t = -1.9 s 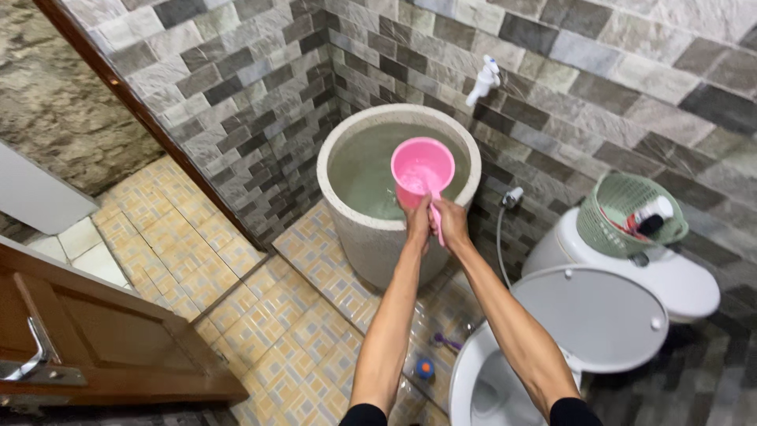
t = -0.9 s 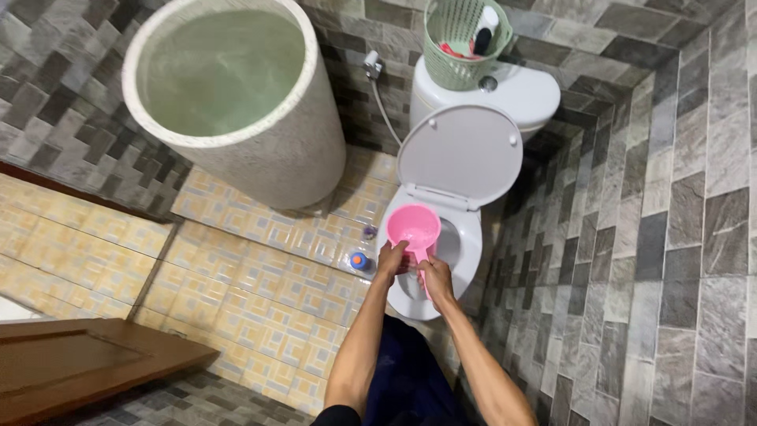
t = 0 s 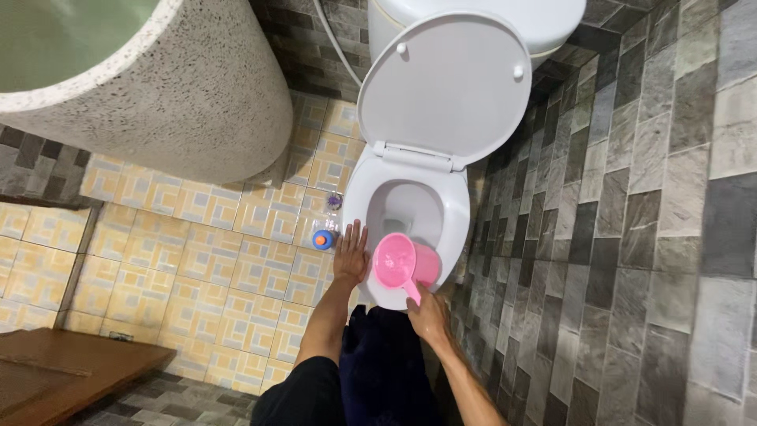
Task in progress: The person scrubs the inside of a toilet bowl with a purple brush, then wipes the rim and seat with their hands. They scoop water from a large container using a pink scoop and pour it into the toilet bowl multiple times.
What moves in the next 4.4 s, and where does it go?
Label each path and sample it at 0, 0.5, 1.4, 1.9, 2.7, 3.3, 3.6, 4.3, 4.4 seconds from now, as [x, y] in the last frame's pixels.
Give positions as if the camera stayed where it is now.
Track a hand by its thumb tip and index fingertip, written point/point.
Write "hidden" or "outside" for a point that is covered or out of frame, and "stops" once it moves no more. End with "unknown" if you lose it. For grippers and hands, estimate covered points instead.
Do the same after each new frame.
pink plastic water scoop: [405, 262] [401, 257] [396, 247] [414, 216] [414, 209] [402, 240] [416, 233] [442, 248] [445, 251]
left hand: [366, 252]/[364, 227] [374, 254]/[372, 230] [373, 227]/[376, 201] [378, 202]/[386, 176] [371, 227]/[370, 198] [386, 261]/[383, 238] [381, 230]/[380, 208] [444, 276]/[437, 261] [444, 278]/[433, 263]
right hand: [410, 298]/[416, 277] [406, 293]/[414, 273] [406, 277]/[405, 273] [410, 250]/[417, 245] [405, 250]/[414, 235] [403, 278]/[409, 263] [416, 280]/[420, 271] [448, 301]/[448, 292] [453, 303]/[452, 295]

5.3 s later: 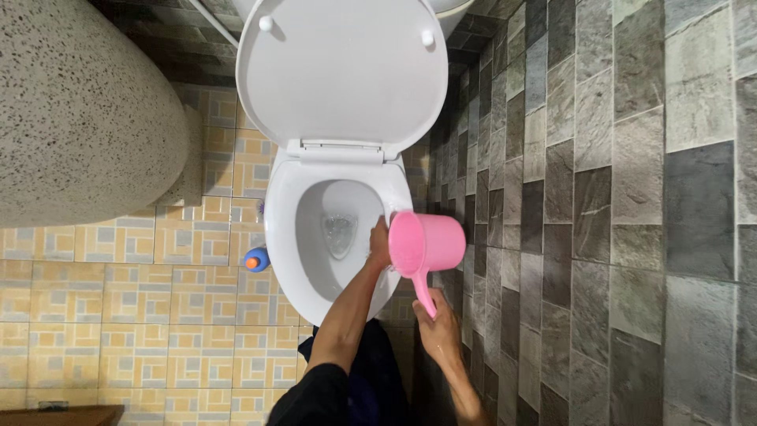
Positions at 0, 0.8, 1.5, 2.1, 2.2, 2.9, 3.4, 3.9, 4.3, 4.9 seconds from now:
pink plastic water scoop: [425, 244] [360, 155] [312, 248] [352, 253] [364, 253] [312, 250] [180, 223] outside outside outside
left hand: [400, 220]/[387, 219] [304, 169]/[317, 171] [334, 276]/[332, 254] [342, 272]/[338, 257] [348, 281]/[333, 258] [308, 302]/[307, 275] [194, 291]/[197, 254] outside outside outside
right hand: [417, 302]/[420, 295] [359, 227]/[363, 216] [344, 311]/[341, 300] [355, 337]/[357, 308] [359, 335]/[362, 302] [324, 315]/[327, 303] [219, 298]/[225, 258] outside outside outside

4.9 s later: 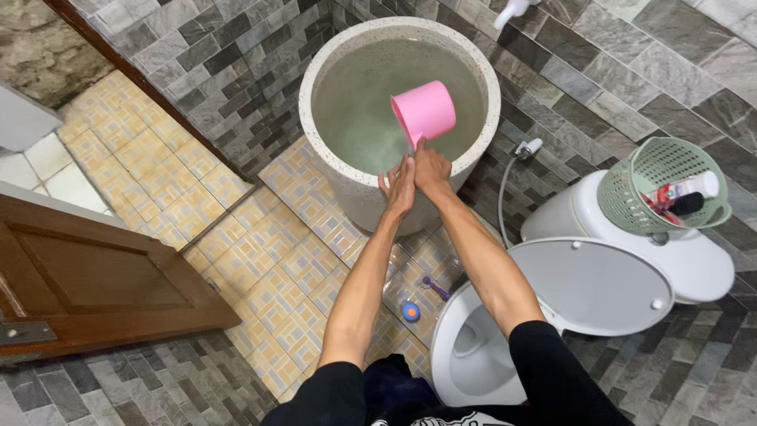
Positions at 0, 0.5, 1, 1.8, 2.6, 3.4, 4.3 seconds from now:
pink plastic water scoop: [423, 112] [407, 125] [433, 124] [555, 260] [565, 376] [578, 390] [583, 396]
left hand: [410, 164]/[405, 155] [409, 160]/[383, 150] [421, 158]/[403, 144] [537, 293]/[511, 273] [560, 406]/[567, 421] [573, 418]/outside [574, 423]/outside
right hand: [412, 161]/[425, 137] [405, 154]/[408, 153] [439, 154]/[435, 151] [547, 318]/[543, 303] outside/[558, 416] outside outside

